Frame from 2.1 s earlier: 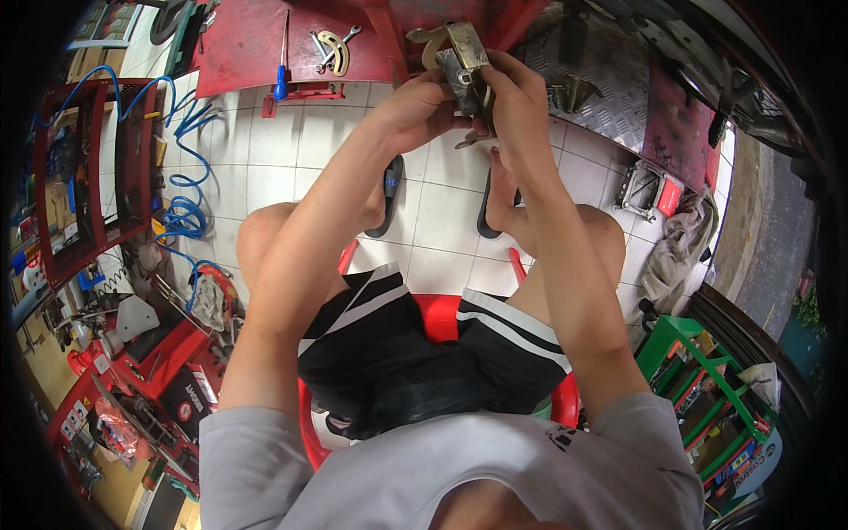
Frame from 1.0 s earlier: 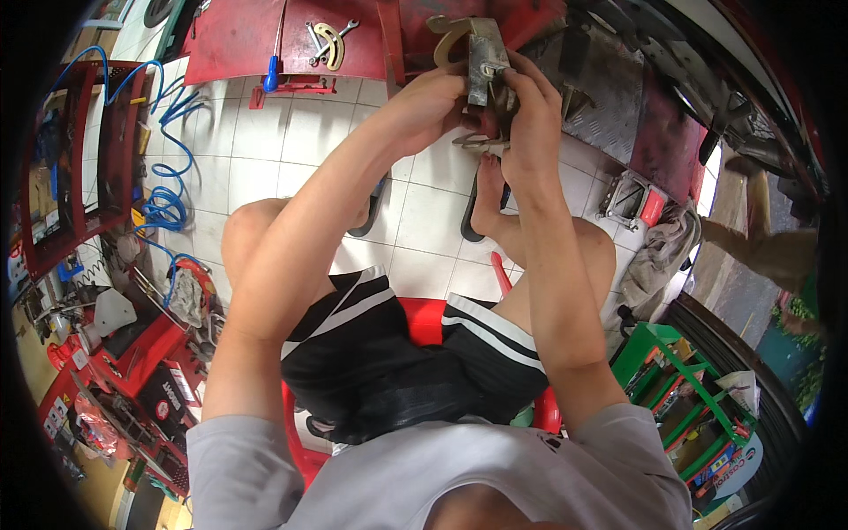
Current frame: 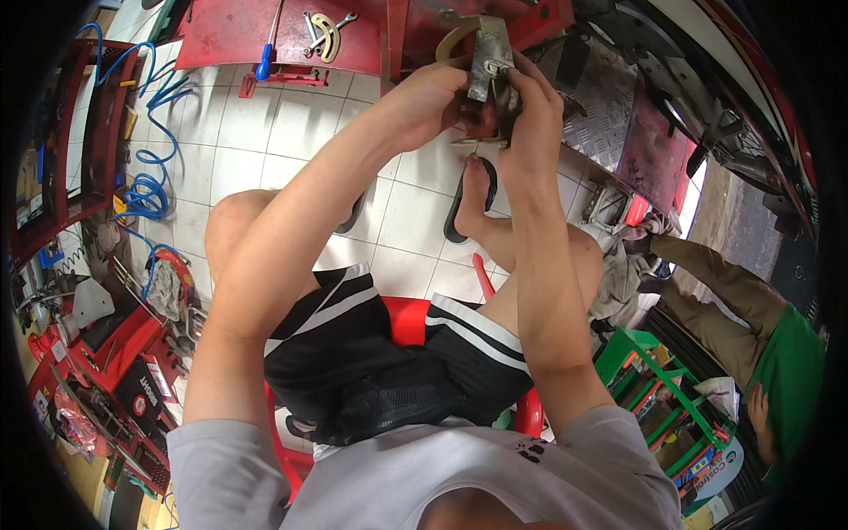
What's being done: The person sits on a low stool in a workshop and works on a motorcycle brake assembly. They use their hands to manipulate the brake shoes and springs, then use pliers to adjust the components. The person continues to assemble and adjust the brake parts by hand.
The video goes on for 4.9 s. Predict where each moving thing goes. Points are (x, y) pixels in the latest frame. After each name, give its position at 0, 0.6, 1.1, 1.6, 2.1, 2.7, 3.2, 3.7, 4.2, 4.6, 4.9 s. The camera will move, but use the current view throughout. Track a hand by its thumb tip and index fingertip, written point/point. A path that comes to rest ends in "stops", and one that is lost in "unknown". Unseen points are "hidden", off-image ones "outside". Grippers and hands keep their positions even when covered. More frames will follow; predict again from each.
brass-colored metal bracket with curved end plates: (493, 72) (493, 72) (496, 71) (494, 72) (494, 73) (495, 72) (496, 71) (498, 70) (493, 72) (511, 68) (524, 80)
left hand: (480, 76)/(501, 80) (479, 68)/(497, 75) (484, 72)/(502, 79) (479, 73)/(499, 76) (480, 76)/(498, 71) (482, 69)/(501, 70) (480, 65)/(502, 71) (487, 71)/(504, 71) (482, 66)/(500, 79) (457, 47)/(461, 56) (448, 113)/(437, 109)
right hand: (514, 69)/(497, 48) (515, 68)/(495, 50) (518, 70)/(499, 49) (515, 72)/(497, 50) (516, 69)/(497, 49) (517, 71)/(497, 49) (517, 70)/(498, 50) (518, 70)/(499, 51) (515, 68)/(496, 48) (537, 69)/(515, 49) (543, 64)/(527, 46)

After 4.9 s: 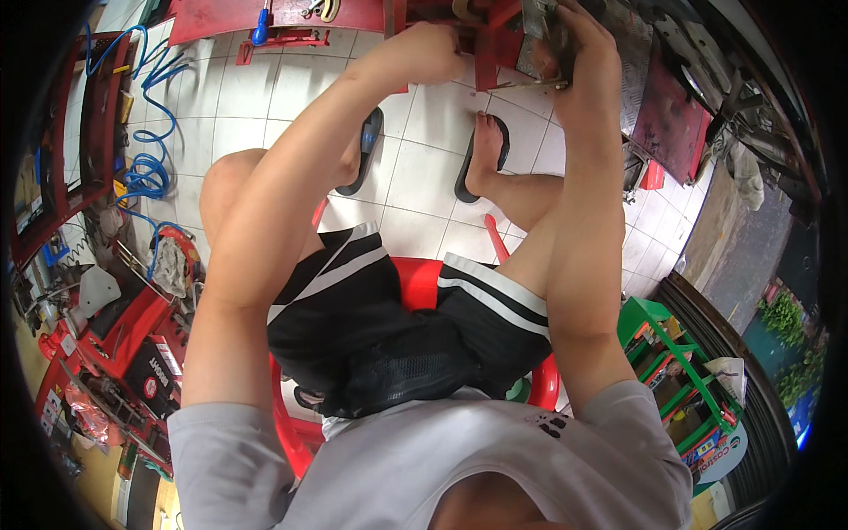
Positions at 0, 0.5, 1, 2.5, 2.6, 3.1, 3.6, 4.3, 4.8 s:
brass-colored metal bracket with curved end plates: (541, 26) outside outside (457, 9) (466, 15) (475, 10) (480, 2) (463, 18) (467, 13)
left hand: (459, 63)/(447, 60) (452, 125)/(450, 118) (463, 91)/(461, 86) outside (457, 8)/outside (457, 2)/outside outside outside (463, 5)/outside
right hand: (561, 11)/outside outside (488, 8)/outside outside outside outside outside outside (486, 0)/(456, 1)

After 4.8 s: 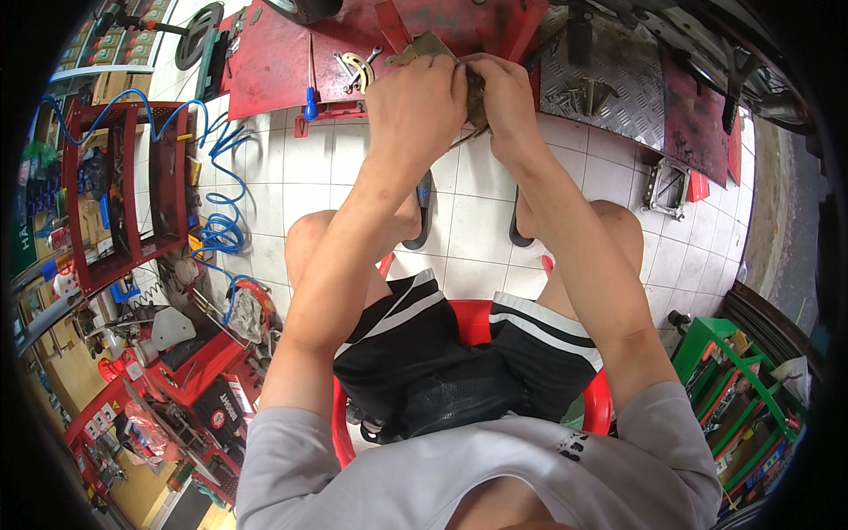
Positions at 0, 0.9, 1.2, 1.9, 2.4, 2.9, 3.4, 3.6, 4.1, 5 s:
left hand: (457, 75)/(441, 74) (469, 67)/(454, 61) (472, 67)/(457, 62) (472, 69)/(458, 59) stops

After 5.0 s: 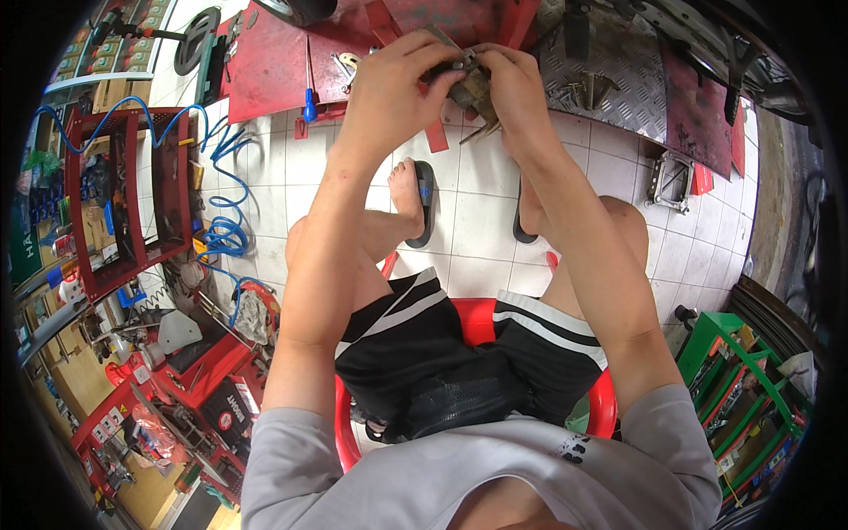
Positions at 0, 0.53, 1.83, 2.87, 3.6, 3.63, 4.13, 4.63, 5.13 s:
brass-colored metal bracket with curved end plates: (468, 77) (465, 77) (451, 56) (446, 37) (462, 58) (462, 58) (492, 50) (486, 49) (485, 43)
left hand: (457, 73)/(458, 54) (455, 73)/(456, 54) (443, 176)/(450, 166) (554, 96)/(550, 83) (440, 59)/(445, 70) (442, 59)/(444, 67) (353, 69)/(361, 90) (449, 52)/(460, 69) (442, 59)/(433, 55)
right hand: (483, 57)/(460, 60) (481, 57)/(458, 59) (486, 40)/(467, 46) (465, 34)/(448, 47) (490, 41)/(469, 42) (491, 42)/(470, 42) (517, 34)/(490, 39) (506, 37)/(483, 36) (501, 38)/(485, 35)

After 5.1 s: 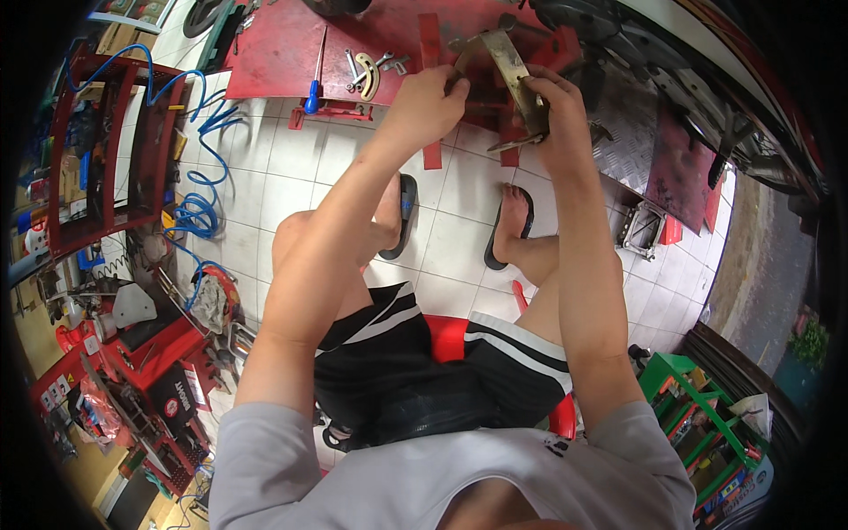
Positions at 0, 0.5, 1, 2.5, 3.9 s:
brass-colored metal bracket with curved end plates: (513, 79) (523, 79) (552, 90) (546, 82) (550, 72)
left hand: (467, 84)/(456, 77) (489, 121)/(496, 112) (502, 148)/(492, 133) (468, 79)/(472, 64) (477, 40)/(480, 54)
right hand: (530, 78)/(514, 72) (534, 77)/(516, 72) (546, 61)/(546, 88) (495, 78)/(494, 56) (498, 56)/(497, 48)

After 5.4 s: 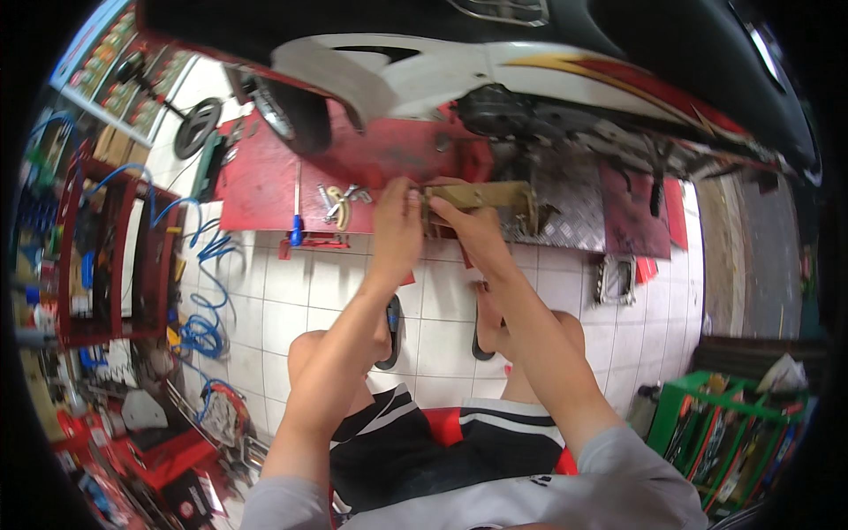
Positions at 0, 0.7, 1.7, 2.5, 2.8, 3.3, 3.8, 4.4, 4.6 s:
brass-colored metal bracket with curved end plates: (480, 196) (511, 205) (531, 253) (524, 260) (510, 258) (484, 257) (472, 332) (469, 335) (475, 338)
left hand: (414, 192)/(414, 185) (440, 202)/(442, 193) (475, 244)/(471, 235) (466, 258)/(466, 253) (444, 250)/(444, 247) (412, 267)/(408, 256) (404, 344)/(409, 337) (406, 339)/(411, 337) (414, 346)/(415, 338)
right hand: (434, 199)/(435, 184) (469, 199)/(468, 180) (497, 243)/(494, 223) (486, 250)/(484, 230) (467, 251)/(466, 231) (437, 266)/(431, 248) (423, 350)/(416, 329) (422, 347)/(417, 325) (432, 341)/(426, 323)

